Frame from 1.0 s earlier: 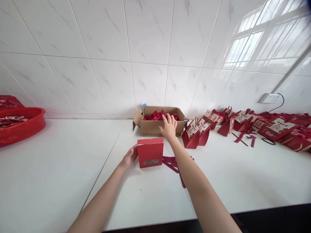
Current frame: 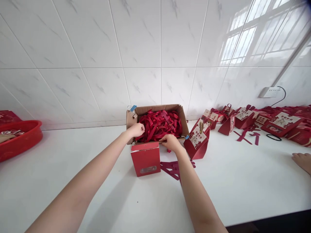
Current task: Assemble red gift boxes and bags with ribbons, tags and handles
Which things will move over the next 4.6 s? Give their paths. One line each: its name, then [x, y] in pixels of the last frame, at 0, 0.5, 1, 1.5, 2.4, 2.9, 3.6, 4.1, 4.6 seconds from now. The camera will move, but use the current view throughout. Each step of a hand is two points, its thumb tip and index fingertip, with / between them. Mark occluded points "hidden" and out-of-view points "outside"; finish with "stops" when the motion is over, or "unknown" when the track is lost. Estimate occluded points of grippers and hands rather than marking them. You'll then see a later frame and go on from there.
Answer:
left hand: [148, 125]/[147, 124] [151, 118]/[156, 113] [149, 121]/[148, 119] [158, 133]/[160, 125] [161, 130]/[163, 116] [155, 127]/[161, 129] [152, 125]/[161, 119] [156, 124]/[163, 126] unknown
right hand: [162, 144]/[158, 141] [162, 145]/[158, 142] [162, 145]/[158, 142] [162, 143]/[160, 141] [162, 144]/[160, 142] [161, 142]/[158, 140] [162, 137]/[157, 134] [162, 139]/[156, 137] [162, 139]/[156, 137]

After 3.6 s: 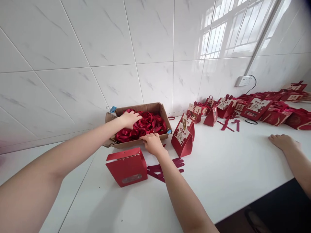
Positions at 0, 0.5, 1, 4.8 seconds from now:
bunch of red ribbons: [141, 127] [135, 127] hidden [133, 118]
left hand: [134, 129]/[144, 121] [139, 128]/[147, 128] unknown

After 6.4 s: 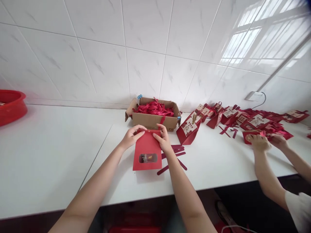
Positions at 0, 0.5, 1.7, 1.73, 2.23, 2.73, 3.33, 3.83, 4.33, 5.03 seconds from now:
red gift box with window: [147, 151] [137, 158] [125, 140] [125, 140] [135, 149] [139, 151] stops
open cardboard box: [154, 115] [154, 115] [154, 115] [154, 115] [153, 115] [153, 120] stops
bunch of red ribbons: [154, 109] [154, 109] [154, 109] [154, 109] [154, 109] [154, 109] [150, 123] [158, 121] [159, 124] [159, 124]
pile of maroon handle strips: [175, 153] [175, 153] [168, 150] [168, 149] [164, 148] stops
left hand: [145, 132]/[145, 129] [143, 137]/[141, 136] [121, 131]/[118, 134] [121, 131]/[118, 134] [128, 139]/[131, 138] [128, 130]/[136, 135] [128, 136]/[128, 141] [129, 139]/[129, 143] [130, 141]/[129, 144] [131, 142]/[126, 146]
right hand: [154, 134]/[154, 130] [148, 141]/[150, 141] [167, 164]/[167, 152] [166, 164]/[166, 152] [156, 121]/[154, 117] [161, 138]/[153, 137] [146, 122]/[142, 122] [146, 136]/[136, 134] [156, 118]/[154, 119] [142, 136]/[144, 129]

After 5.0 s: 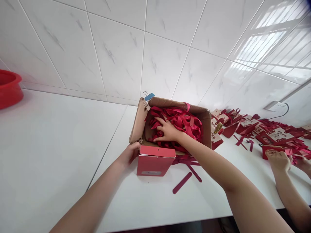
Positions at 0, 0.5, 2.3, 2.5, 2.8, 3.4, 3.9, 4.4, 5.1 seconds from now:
red gift box with window: [155, 161] [155, 161] [155, 161] [155, 161] [155, 161] [155, 161] [157, 153] [152, 148] [161, 143]
open cardboard box: [172, 126] [172, 126] hidden [175, 130] [176, 129] [187, 124] stops
bunch of red ribbons: [176, 127] [178, 127] [178, 115] stops
red handle loop: hidden hidden [164, 102] [176, 99] [187, 98] [186, 137] [173, 141] hidden hidden
right hand: [155, 140]/[157, 131] [168, 134]/[166, 127] [168, 108]/[164, 107] [178, 106]/[177, 104] [188, 103]/[189, 102] [189, 135]/[188, 135] [174, 141]/[173, 142] [178, 129]/[173, 126] [174, 119]/[173, 117]

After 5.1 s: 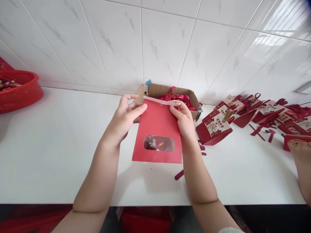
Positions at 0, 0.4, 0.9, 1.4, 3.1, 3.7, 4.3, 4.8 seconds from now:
red gift box with window: [158, 131] [163, 133] [162, 129] [159, 121] [160, 137] [158, 138] [155, 148] [157, 146]
red snack packet: hidden hidden hidden [160, 125] hidden hidden [164, 132] [170, 121]
left hand: [148, 106]/[140, 100] [150, 111]/[152, 104] [153, 111]/[154, 108] [153, 128]/[160, 114] [155, 145]/[158, 128] [159, 147]/[160, 126] [160, 143]/[164, 130] [168, 139]/[163, 130]
right hand: [170, 105]/[170, 104] [173, 109]/[172, 107] [176, 104]/[175, 108] [170, 106]/[170, 113] unknown

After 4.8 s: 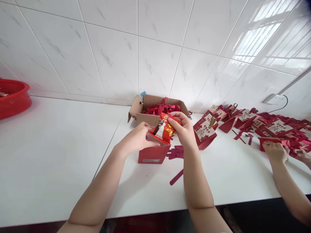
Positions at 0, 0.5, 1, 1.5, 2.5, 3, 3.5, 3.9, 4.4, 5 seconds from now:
red snack packet: [164, 128] [164, 130] [154, 120] [160, 120] [161, 123] [162, 124] [163, 132] [164, 130] [166, 131] [156, 140]
left hand: [163, 144]/[158, 136] [161, 133]/[163, 131] [152, 118]/[155, 123] [159, 127]/[160, 121] [156, 127]/[154, 128] [156, 127]/[154, 130] [157, 134]/[154, 132] [156, 142]/[155, 131] [155, 139]/[146, 144] [156, 144]/[148, 140]
right hand: [169, 119]/[170, 116] [167, 119]/[168, 117] [174, 119]/[166, 121] [162, 127]/[161, 120] [166, 130]/[165, 125] [167, 125]/[168, 128] [167, 132]/[165, 129] [171, 130]/[168, 129] [175, 128]/[174, 131] [162, 138]/[161, 141]

